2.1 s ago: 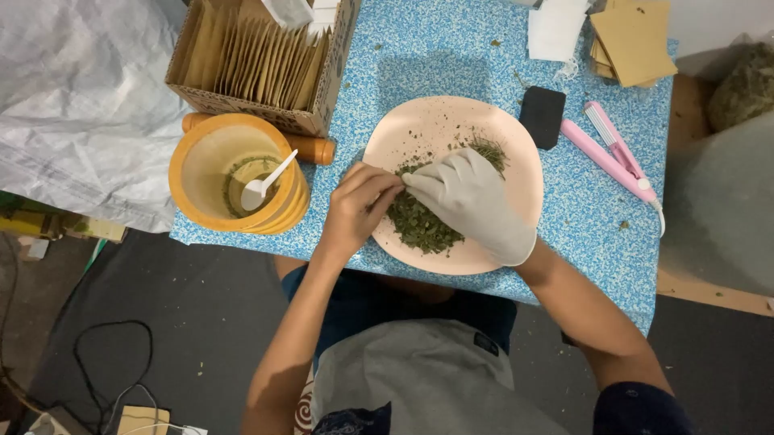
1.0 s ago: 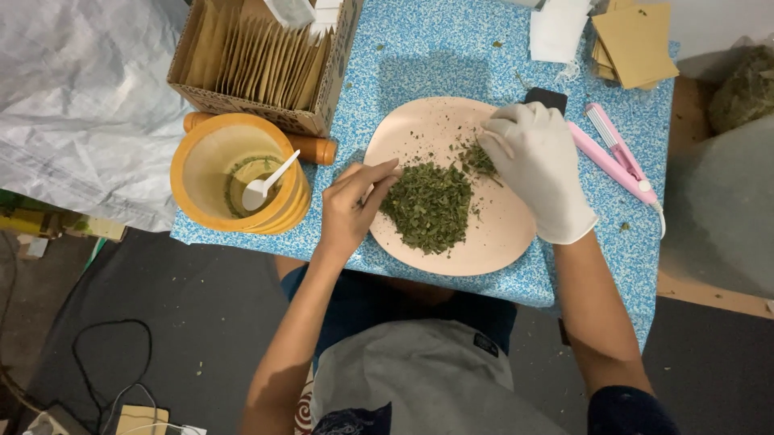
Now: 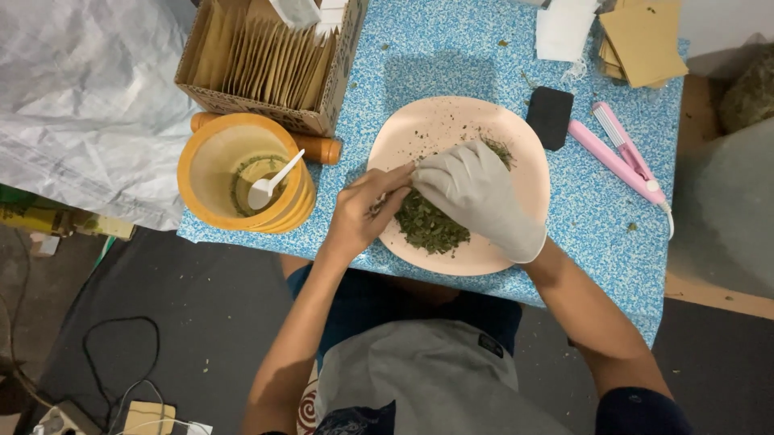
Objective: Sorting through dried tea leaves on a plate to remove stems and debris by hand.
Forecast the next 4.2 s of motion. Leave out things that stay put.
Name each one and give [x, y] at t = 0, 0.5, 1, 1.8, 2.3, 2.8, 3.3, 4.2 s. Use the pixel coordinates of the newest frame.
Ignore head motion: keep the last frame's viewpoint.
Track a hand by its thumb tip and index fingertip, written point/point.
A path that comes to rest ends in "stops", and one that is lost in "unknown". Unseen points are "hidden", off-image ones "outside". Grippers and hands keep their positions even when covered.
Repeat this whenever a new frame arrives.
pile of dried green tea leaves: [429, 222] [429, 222] [429, 222] [425, 208] [424, 208] [418, 205] [418, 204] [428, 211]
left hand: [407, 189]/[413, 165] [390, 175]/[402, 164] [385, 168]/[398, 157] [400, 179]/[407, 174] [397, 178]/[406, 173] [397, 178]/[404, 174] [396, 177]/[403, 173] [416, 197]/[418, 183]
right hand: [411, 180]/[419, 171] [511, 134]/[520, 134] [465, 143]/[464, 147] [415, 229]/[419, 192] [413, 219]/[420, 195] [418, 224]/[424, 216] [414, 224]/[423, 211] [419, 200]/[424, 192]

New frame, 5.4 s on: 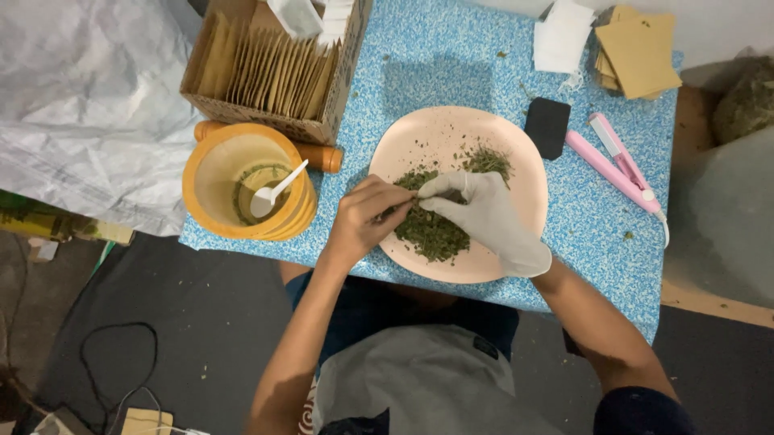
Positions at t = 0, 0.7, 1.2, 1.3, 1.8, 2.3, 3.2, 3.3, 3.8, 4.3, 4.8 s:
left hand: [410, 201]/[417, 194] [410, 199]/[414, 196] [409, 200]/[413, 198] [408, 199]/[414, 197] [415, 200]/[417, 191] [410, 206]/[420, 206] [410, 196]/[415, 197] [413, 200]/[416, 196] [416, 207]/[422, 205] [413, 205]/[418, 207] [393, 181]/[397, 176]
right hand: [424, 206]/[422, 197] [423, 206]/[419, 203] [432, 206]/[426, 189] [431, 204]/[425, 194] [428, 200]/[421, 182] [417, 216]/[416, 167] [428, 202]/[426, 171] [429, 201]/[428, 171] [426, 215]/[425, 190] [426, 208]/[423, 194] [502, 146]/[499, 137]

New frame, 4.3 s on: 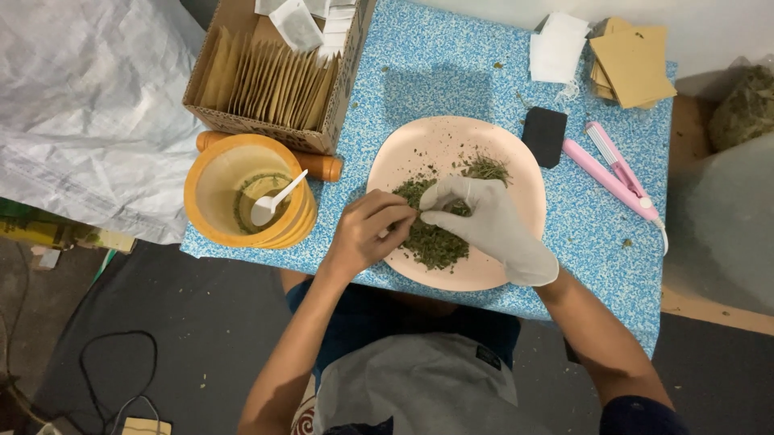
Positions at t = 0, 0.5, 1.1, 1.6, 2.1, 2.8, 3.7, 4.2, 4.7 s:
left hand: [412, 213]/[417, 216] [392, 190]/[396, 185] [421, 218]/[411, 209] [411, 217]/[411, 211] [409, 209]/[410, 212] [409, 202]/[409, 200] [405, 204]/[409, 200] [412, 213]/[413, 204] [413, 212]/[416, 206]
right hand: [424, 217]/[422, 203] [500, 155]/[497, 146] [421, 239]/[424, 209] [421, 222]/[426, 205] [419, 224]/[419, 207] [422, 206]/[419, 199] [410, 220]/[409, 199] [421, 220]/[420, 212] [418, 213]/[422, 208]

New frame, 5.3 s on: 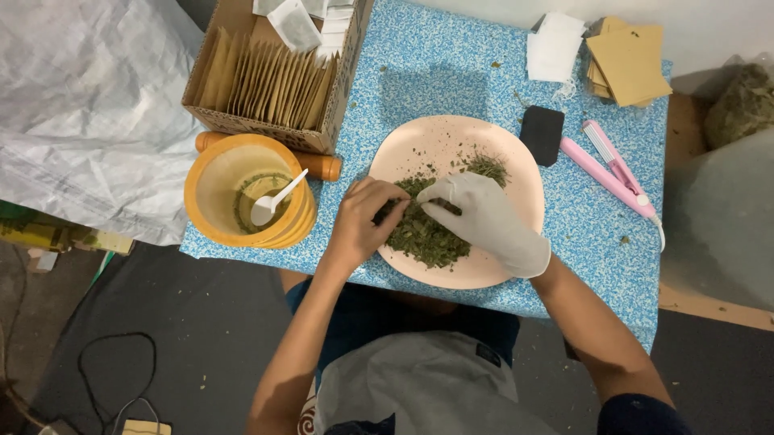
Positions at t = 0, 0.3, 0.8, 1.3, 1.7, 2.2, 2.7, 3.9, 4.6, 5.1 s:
right hand: [423, 205]/[422, 201] [426, 211]/[424, 205] [420, 210]/[420, 206] [418, 218]/[421, 204] [439, 191]/[444, 191] [431, 196]/[441, 184] [415, 222]/[419, 210] [427, 213]/[421, 199] [431, 207]/[413, 195] [430, 207]/[418, 196]

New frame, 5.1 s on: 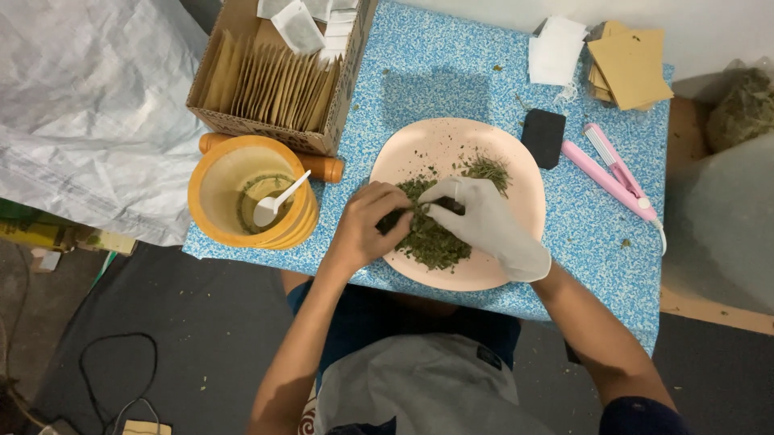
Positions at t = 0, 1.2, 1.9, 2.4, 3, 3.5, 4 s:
left hand: [414, 212]/[415, 208] [411, 210]/[413, 194] [407, 212]/[416, 183] [410, 211]/[418, 205] [412, 209]/[414, 205] [409, 208]/[415, 205] [405, 203]/[405, 200]

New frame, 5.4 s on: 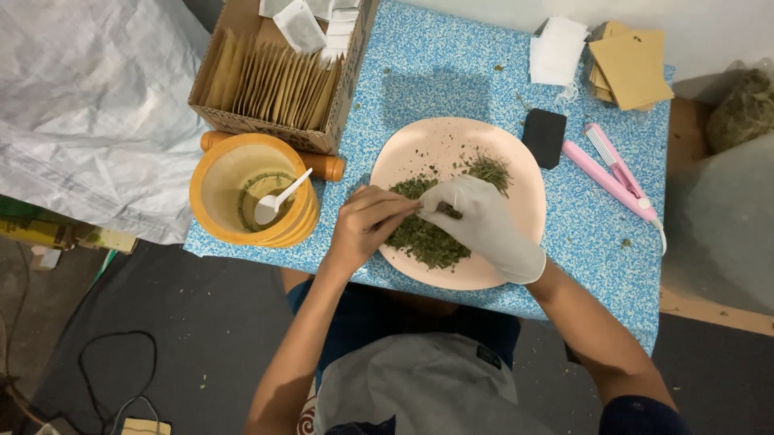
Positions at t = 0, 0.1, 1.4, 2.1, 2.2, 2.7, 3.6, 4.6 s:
left hand: [409, 204]/[419, 203] [409, 205]/[417, 204] [400, 199]/[408, 191] [412, 204]/[419, 201] [405, 200]/[418, 198] [409, 199]/[419, 195] [424, 216]/[428, 208] [419, 208]/[422, 211]
right hand: [422, 212]/[424, 207] [421, 212]/[423, 210] [429, 192]/[430, 190] [484, 169]/[482, 161] [499, 165]/[498, 161] [479, 169]/[481, 161] [434, 222]/[436, 213] [426, 223]/[428, 214]

